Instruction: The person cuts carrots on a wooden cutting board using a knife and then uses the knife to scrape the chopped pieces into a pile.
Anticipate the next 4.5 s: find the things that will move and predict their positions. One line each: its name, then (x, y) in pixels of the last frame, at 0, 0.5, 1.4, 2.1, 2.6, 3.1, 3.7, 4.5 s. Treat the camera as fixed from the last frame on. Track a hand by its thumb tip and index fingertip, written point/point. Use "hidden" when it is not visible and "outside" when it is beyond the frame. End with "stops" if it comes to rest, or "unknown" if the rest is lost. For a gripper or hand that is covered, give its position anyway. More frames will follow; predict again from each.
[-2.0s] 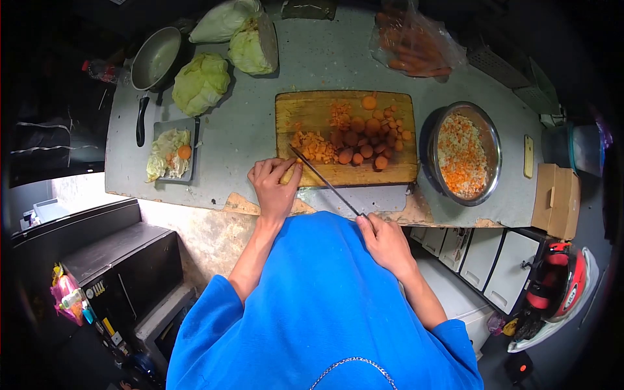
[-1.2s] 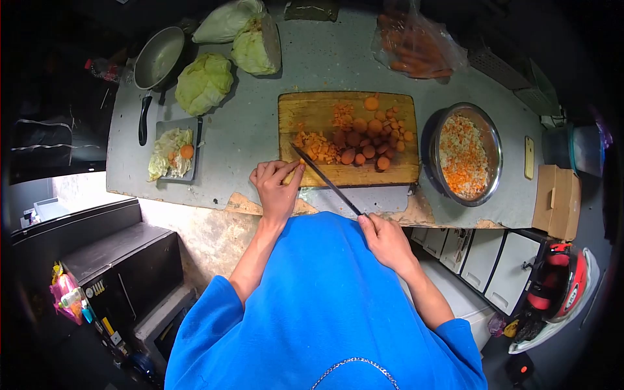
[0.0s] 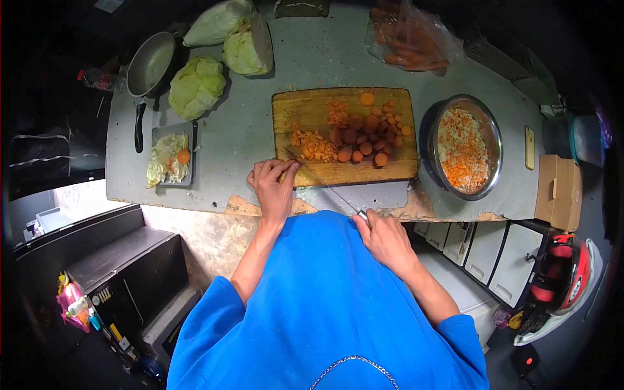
long kitchen knife: (331, 188) (360, 171) (331, 183) (333, 180) (329, 183) (328, 182) (321, 168) (328, 168)
left hand: (298, 166)/(295, 164) (308, 159)/(305, 150) (301, 164)/(297, 160) (301, 164)/(296, 161) (301, 164)/(297, 161) (292, 160)/(295, 142) (284, 155)/(296, 138) (283, 156)/(295, 136)
right hand: (357, 216)/(372, 227) (382, 208)/(385, 231) (360, 218)/(358, 202) (363, 216)/(355, 193) (359, 219)/(351, 196) (356, 217)/(347, 192) (351, 208)/(343, 182) (359, 205)/(348, 183)

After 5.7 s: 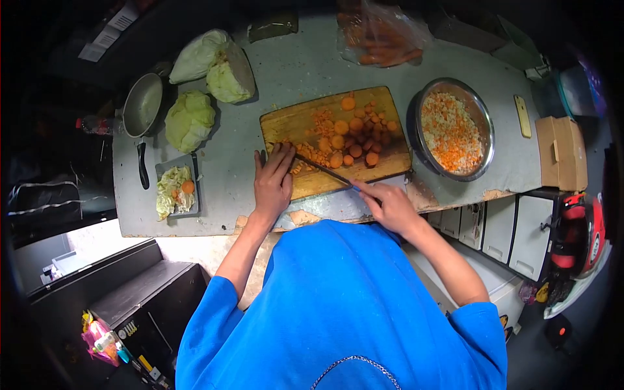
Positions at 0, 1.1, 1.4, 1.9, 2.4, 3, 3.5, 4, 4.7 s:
long kitchen knife: (329, 172) (334, 165) (334, 165) (337, 158) (337, 161) (338, 172) (369, 151) (357, 161) (376, 168)
pile of diced carrot: (308, 157) (308, 157) (308, 157) (308, 157) (308, 157) (308, 157) (315, 156) (323, 155) (322, 148)
left hand: (283, 172)/(292, 148) (284, 171)/(292, 147) (284, 171)/(292, 146) (285, 171)/(293, 145) (285, 170)/(295, 144) (283, 162)/(292, 146) (348, 168)/(350, 156) (316, 154)/(316, 146) (329, 150)/(324, 142)
right hand: (364, 195)/(352, 181) (371, 185)/(359, 172) (371, 182)/(359, 168) (375, 174)/(364, 162) (374, 178)/(362, 163) (371, 203)/(367, 185) (388, 193)/(385, 181) (382, 200)/(381, 183) (403, 212)/(403, 195)

